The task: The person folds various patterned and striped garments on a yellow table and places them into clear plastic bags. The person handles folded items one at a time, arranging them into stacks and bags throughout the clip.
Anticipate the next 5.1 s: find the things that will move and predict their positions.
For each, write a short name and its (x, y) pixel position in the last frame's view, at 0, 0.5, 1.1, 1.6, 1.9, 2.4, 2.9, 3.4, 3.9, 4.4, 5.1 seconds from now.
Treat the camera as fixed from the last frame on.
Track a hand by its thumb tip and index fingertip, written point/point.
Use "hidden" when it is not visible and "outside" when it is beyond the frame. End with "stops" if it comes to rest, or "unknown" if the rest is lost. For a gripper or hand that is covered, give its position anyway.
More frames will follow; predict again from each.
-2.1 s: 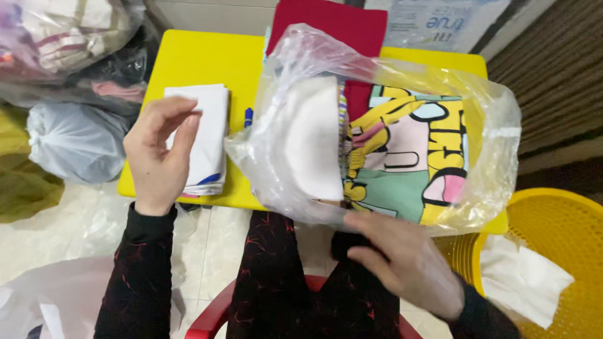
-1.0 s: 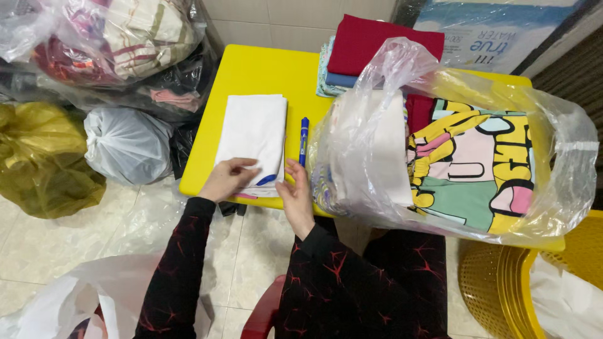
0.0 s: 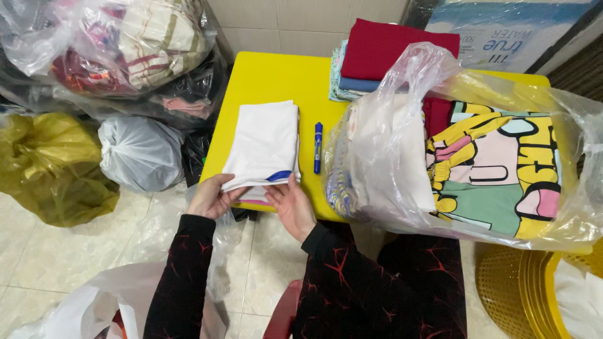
white folded garment with blue trim: (264, 145) (257, 146) (240, 183) (411, 265) (595, 225) (407, 145) (422, 135) (421, 148) (413, 147) (390, 162) (409, 147)
large clear plastic bag: (466, 160) (466, 160) (466, 160) (466, 160) (466, 160) (466, 160) (466, 160) (520, 159) (510, 149) (504, 153) (500, 160)
left hand: (227, 174)/(237, 173) (246, 174)/(249, 171) (194, 212)/(212, 199) (361, 296)/(353, 227) (516, 249)/(517, 176) (389, 159)/(377, 124) (392, 143)/(375, 118) (415, 223)/(418, 209) (412, 84)/(420, 11) (403, 51)/(407, 42) (404, 223)/(407, 206)
right hand: (293, 176)/(275, 173) (276, 174)/(274, 167) (261, 171)/(266, 151) (451, 284)/(444, 251) outside (427, 120)/(419, 102) (429, 198)/(446, 139) (421, 156)/(416, 143) (401, 143)/(399, 124) (370, 153)/(369, 137) (412, 209)/(393, 157)

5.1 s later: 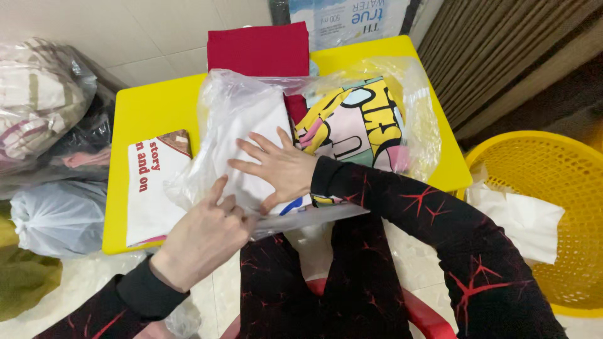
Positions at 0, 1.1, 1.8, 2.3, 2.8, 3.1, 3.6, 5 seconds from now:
white folded garment with red lettering: (158, 186) (158, 186) (158, 186) (158, 186) (137, 192) (128, 193) (138, 189) (257, 309)
left hand: (238, 232)/(242, 214) (260, 165)/(244, 97) (224, 157)/(224, 130) (134, 231)/(118, 233) (139, 220)/(137, 224) (127, 212)/(134, 211) (144, 240)/(135, 235) (264, 309)/(278, 252)
right hand: (267, 211)/(233, 168) (290, 91)/(283, 78) (275, 124)/(263, 105) (186, 267)/(180, 247) (181, 224)/(173, 234) (189, 216)/(170, 230) (180, 198)/(177, 198) (255, 236)/(181, 202)

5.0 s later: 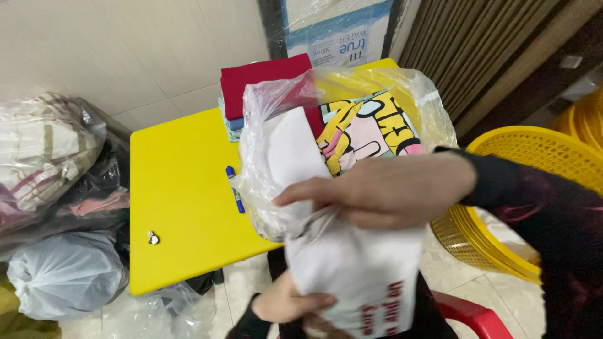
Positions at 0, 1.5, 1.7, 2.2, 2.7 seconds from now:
white folded garment with red lettering: (356, 278) (374, 146) (373, 147) (358, 145) (362, 139)
large clear plastic bag: (344, 141) (315, 158) (317, 159) (316, 152) (329, 147)
left hand: (331, 300)/(331, 247) (401, 163)/(382, 105) (399, 165)/(380, 107) (383, 157)/(374, 104) (334, 151)/(329, 125)
right hand: (345, 215)/(281, 192) (447, 138)/(461, 99) (460, 126)/(480, 81) (460, 93)/(508, 31) (485, 117)/(530, 58)

